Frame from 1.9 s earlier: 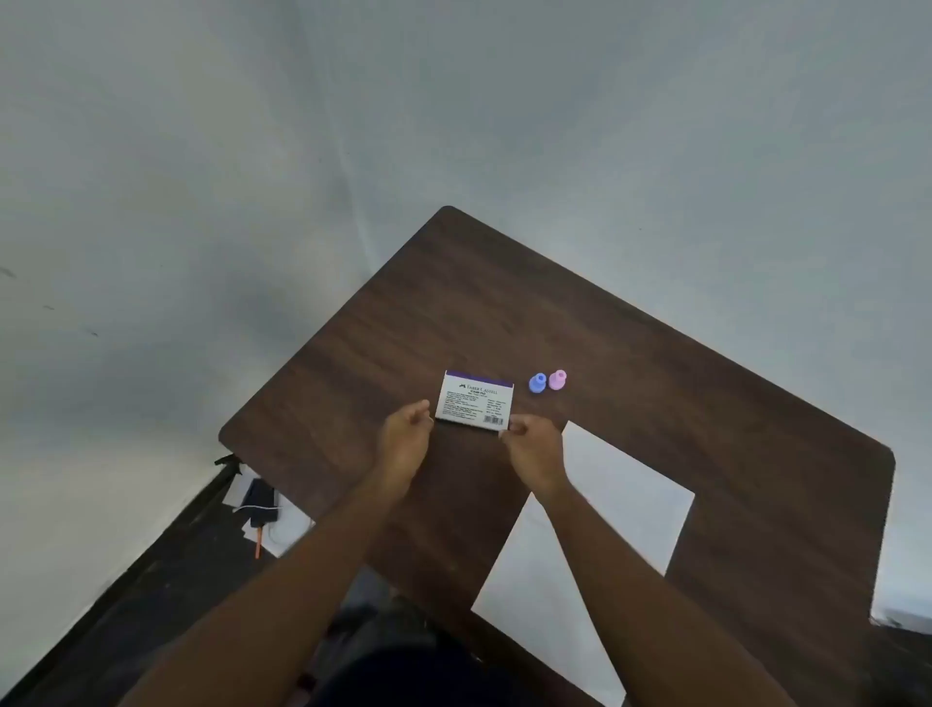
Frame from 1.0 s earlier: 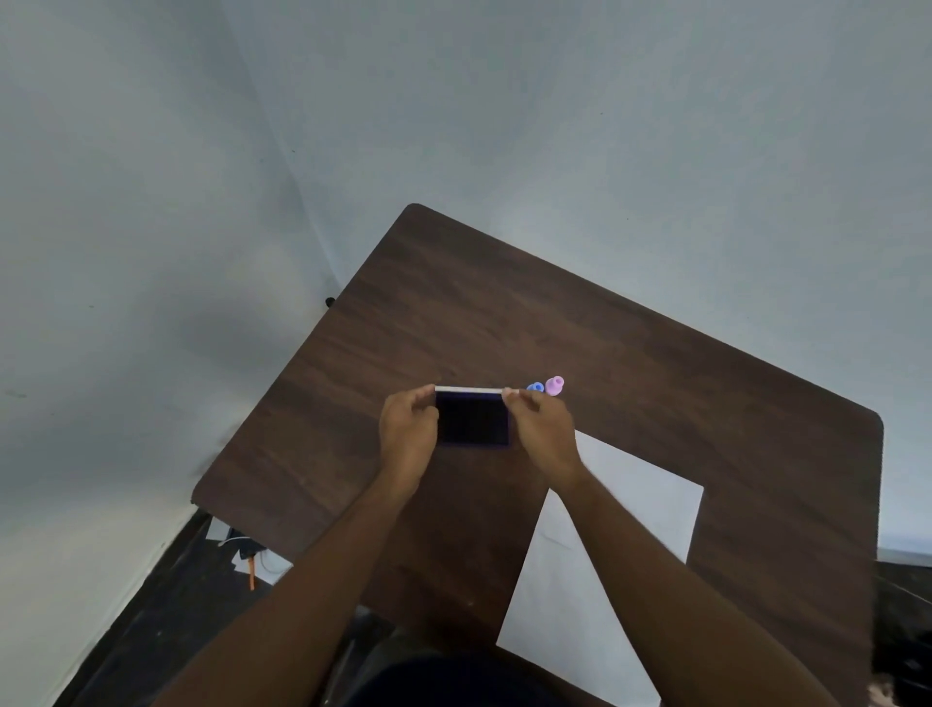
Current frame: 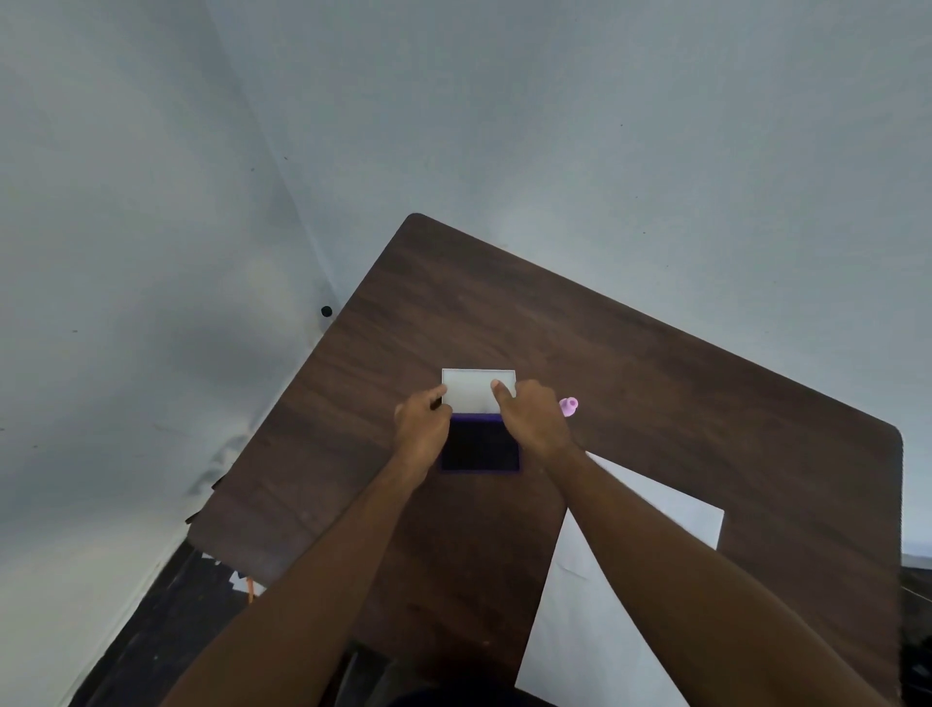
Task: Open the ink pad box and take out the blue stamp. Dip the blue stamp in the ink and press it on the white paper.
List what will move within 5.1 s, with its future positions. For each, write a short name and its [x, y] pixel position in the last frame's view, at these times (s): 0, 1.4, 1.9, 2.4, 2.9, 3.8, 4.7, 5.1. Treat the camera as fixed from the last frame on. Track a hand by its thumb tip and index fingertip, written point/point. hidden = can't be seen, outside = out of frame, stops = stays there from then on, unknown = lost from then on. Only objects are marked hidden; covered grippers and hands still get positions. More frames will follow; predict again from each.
small blue stamp: hidden [548, 417] [552, 424] [553, 426] [500, 428] [501, 426] [532, 431] [528, 430]
round blue stamp cap: hidden [542, 415] [548, 421] [522, 417] [421, 448] [406, 453] [422, 449] hidden
left hand: [442, 406]/[442, 384] [524, 426]/[517, 403] [542, 430]/[541, 408] [521, 430]/[519, 407] [423, 461]/[420, 432] [408, 466]/[397, 439] [538, 453]/[531, 410] [531, 449]/[524, 411]
right hand: [498, 379]/[508, 396] [557, 414]/[559, 409] [558, 420]/[554, 415] [562, 425]/[555, 418] [507, 427]/[497, 422] [510, 430]/[501, 419] [538, 430]/[511, 417] [534, 430]/[503, 416]

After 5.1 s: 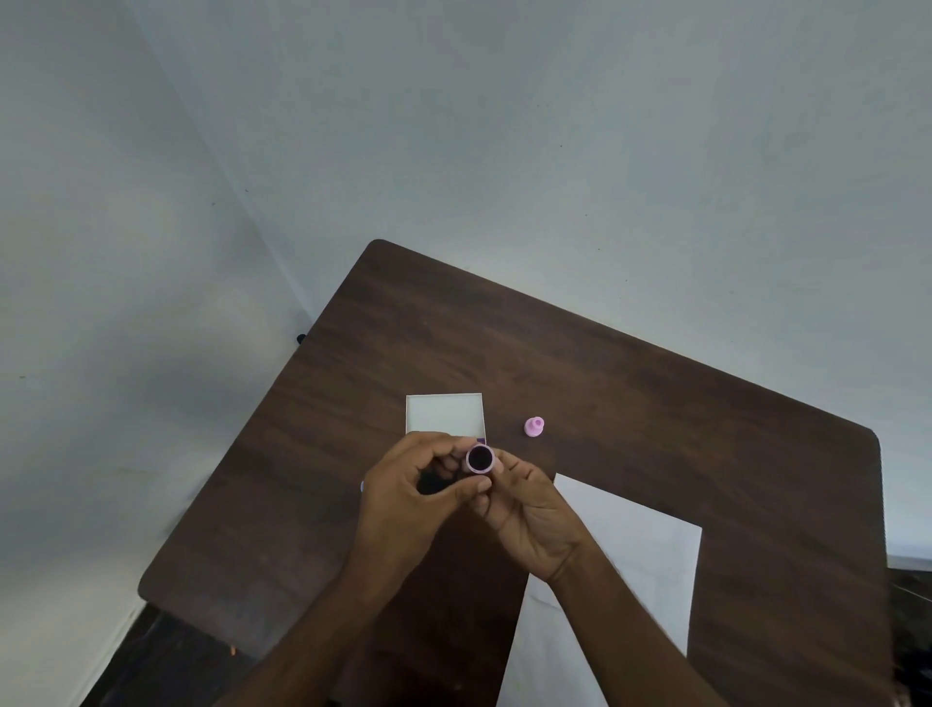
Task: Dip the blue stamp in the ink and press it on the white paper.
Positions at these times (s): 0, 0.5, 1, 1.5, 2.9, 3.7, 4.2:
small blue stamp: [481, 459] [477, 459] [473, 455] [465, 457] [445, 472] [445, 472] [514, 478]
left hand: [481, 480]/[472, 440] [477, 478]/[473, 433] [481, 472]/[473, 427] [474, 474]/[463, 433] [435, 509]/[419, 443] [436, 507]/[420, 442] [460, 510]/[454, 452]
right hand: [486, 459]/[457, 445] [482, 459]/[454, 447] [479, 454]/[451, 445] [472, 456]/[445, 447] [443, 493]/[443, 459] [443, 497]/[445, 459] [513, 490]/[518, 478]

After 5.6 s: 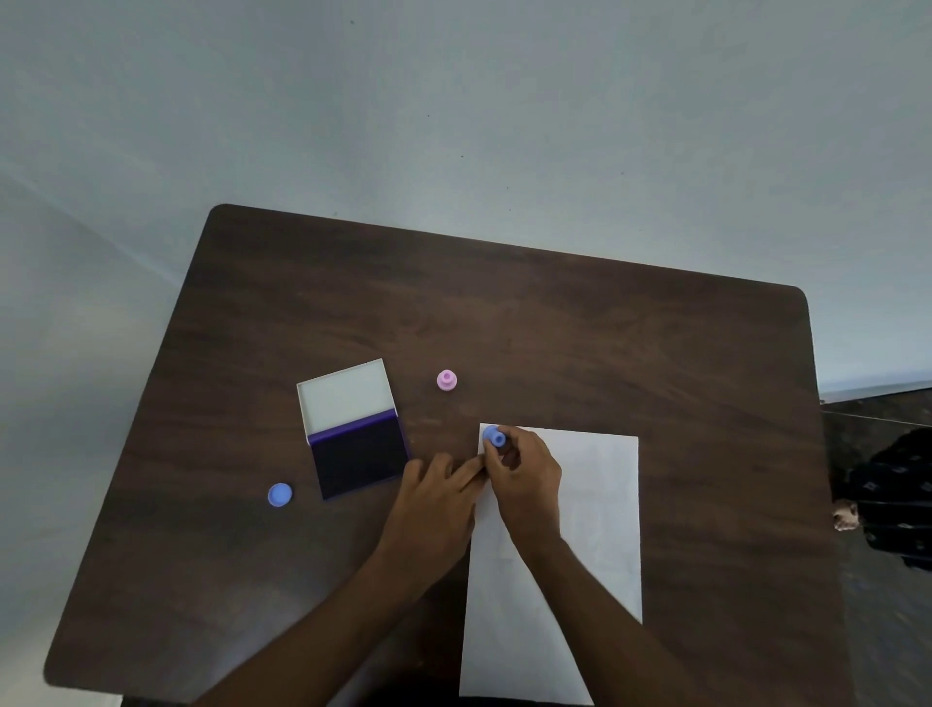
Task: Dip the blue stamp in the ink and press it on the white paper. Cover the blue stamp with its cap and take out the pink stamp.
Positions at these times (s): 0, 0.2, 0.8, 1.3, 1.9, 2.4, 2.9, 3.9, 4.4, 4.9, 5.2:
small blue stamp: [495, 436] [495, 437] [493, 434] [493, 433] [493, 432] [523, 440] [524, 446] [335, 484] [332, 481] [329, 479] [324, 481]
left hand: [478, 523]/[475, 484] [476, 523]/[473, 486] [477, 529]/[474, 488] [483, 521]/[479, 479] [480, 534]/[476, 488] [496, 515]/[490, 459] [500, 491]/[500, 458] [278, 523]/[272, 507] [293, 504]/[260, 475] [284, 496]/[267, 487] [291, 497]/[282, 487]
right hand: [488, 449]/[503, 439] [487, 450]/[502, 439] [483, 446]/[500, 435] [482, 448]/[500, 435] [483, 448]/[500, 436] [512, 439]/[522, 443] [510, 442]/[521, 447] [340, 480]/[331, 483] [336, 476]/[330, 481] stops

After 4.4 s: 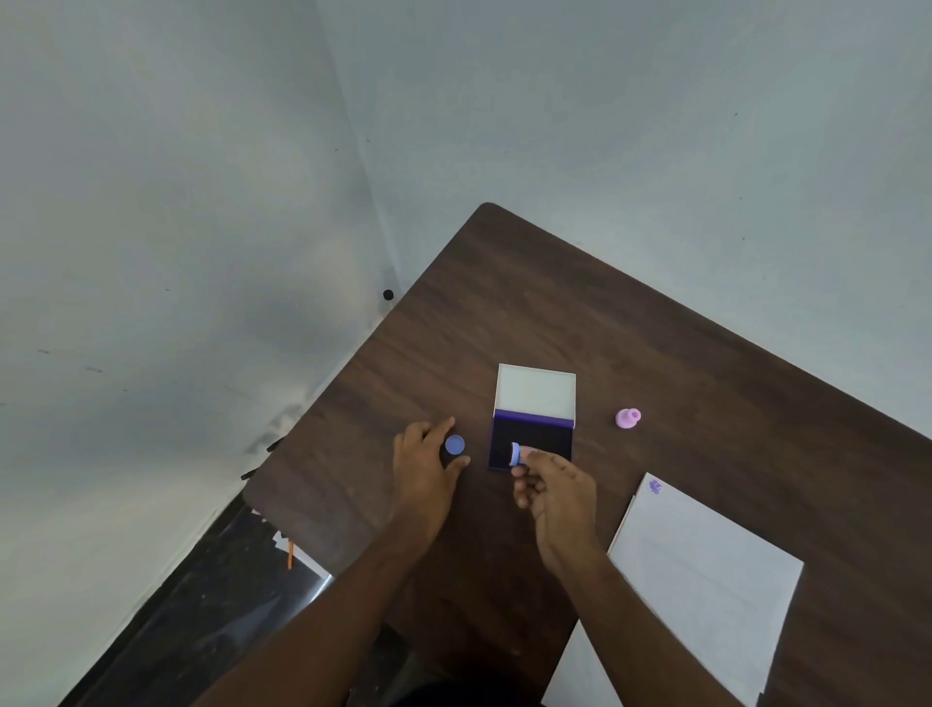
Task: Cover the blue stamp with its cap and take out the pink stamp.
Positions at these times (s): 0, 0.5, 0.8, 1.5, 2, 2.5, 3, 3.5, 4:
small blue stamp: [520, 455] [520, 451] [519, 451] [519, 448] [522, 447] [519, 445] [519, 442] [520, 437] [538, 444]
round blue stamp cap: [454, 445] [462, 443] [469, 450] [502, 437] [510, 442] [507, 443] [507, 441] [511, 437] [528, 443]
left hand: [465, 458]/[449, 423] [474, 448]/[461, 435] [488, 450]/[478, 439] [504, 442]/[491, 411] [509, 449]/[502, 422] [505, 447]/[502, 427] [505, 450]/[503, 425] [503, 438]/[500, 416] [518, 447]/[514, 423]
right hand: [525, 453]/[517, 454] [525, 449]/[518, 450] [526, 448]/[519, 449] [525, 445]/[517, 444] [527, 444]/[518, 442] [523, 440]/[514, 438] [522, 439]/[513, 436] [526, 434]/[518, 433] [542, 443]/[537, 440]

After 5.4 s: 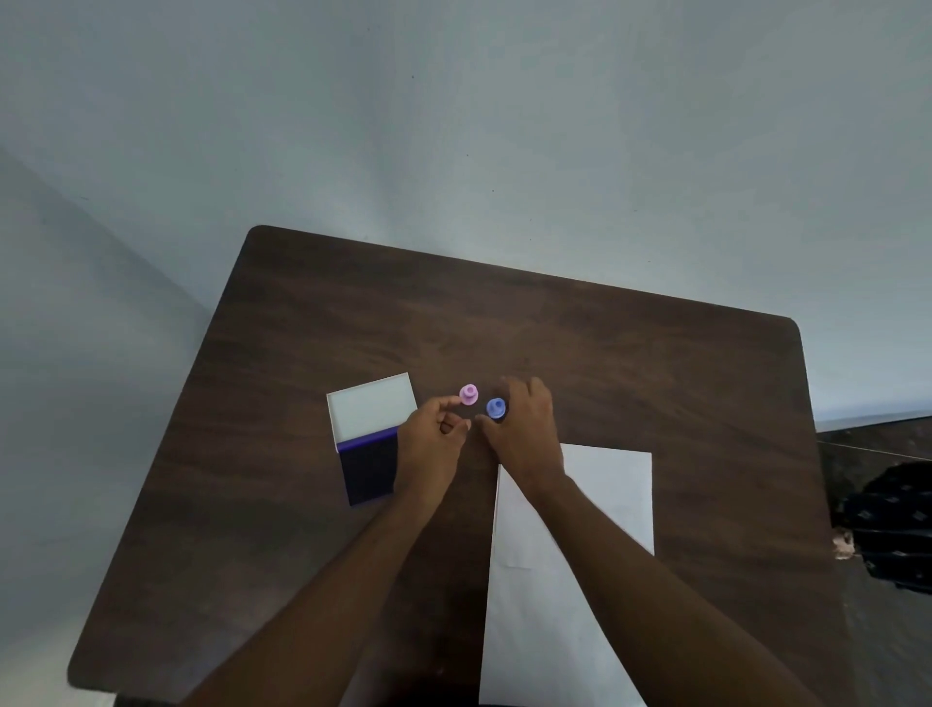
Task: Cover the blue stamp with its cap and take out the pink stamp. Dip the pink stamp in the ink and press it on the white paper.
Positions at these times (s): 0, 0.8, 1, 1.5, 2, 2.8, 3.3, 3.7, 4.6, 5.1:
small pink stamp: [469, 394] [461, 389] [463, 398] [406, 433] [383, 449] [357, 467] [340, 474] [344, 464] [363, 460] [385, 461]
round pink stamp cap: [467, 398] [453, 392] [451, 400] [394, 434] [363, 453] [301, 504] stops
left hand: [463, 418]/[456, 403] [431, 411]/[430, 399] [431, 410]/[427, 388] [395, 448]/[386, 422] [366, 468]/[360, 439] [305, 516]/[293, 498] [302, 526]/[288, 497] [312, 492]/[297, 461] [365, 485]/[348, 439] [369, 499]/[344, 458]
right hand: [479, 409]/[497, 391] [460, 378]/[455, 395] [455, 396]/[457, 393] [406, 433]/[403, 422] [381, 450]/[380, 437] [356, 467]/[354, 457] [344, 474]/[333, 473] [352, 468]/[332, 467] [371, 463]/[345, 451] [378, 465]/[381, 456]

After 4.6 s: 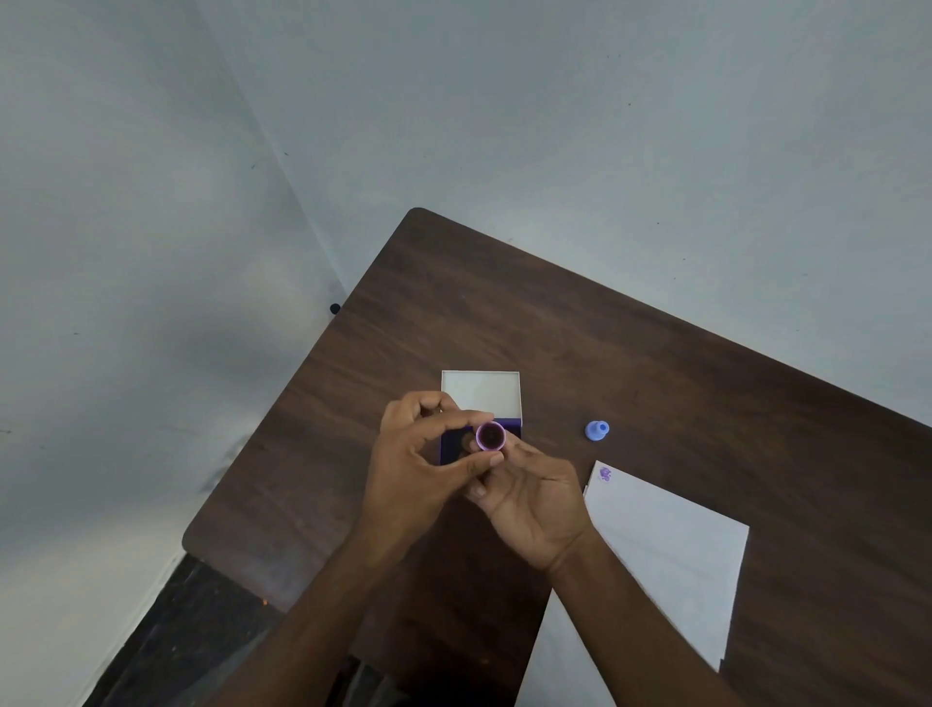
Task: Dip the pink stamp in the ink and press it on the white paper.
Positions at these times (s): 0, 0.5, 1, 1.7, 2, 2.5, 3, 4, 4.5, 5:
small pink stamp: [491, 436] [488, 446] [480, 450] [478, 449] [478, 448] [492, 448] [610, 492] [625, 490] stops
left hand: [498, 458]/[487, 413] [468, 476]/[454, 432] [467, 483]/[452, 419] [464, 485]/[452, 420] [464, 484]/[453, 420] [475, 483]/[462, 420] [576, 533]/[573, 494] [601, 552]/[596, 502] stops
right hand: [497, 441]/[471, 424] [484, 448]/[485, 441] [474, 458]/[481, 447] [471, 455]/[479, 437] [471, 452]/[481, 434] [491, 452]/[496, 440] [594, 500]/[609, 496] [614, 493]/[630, 490] stops

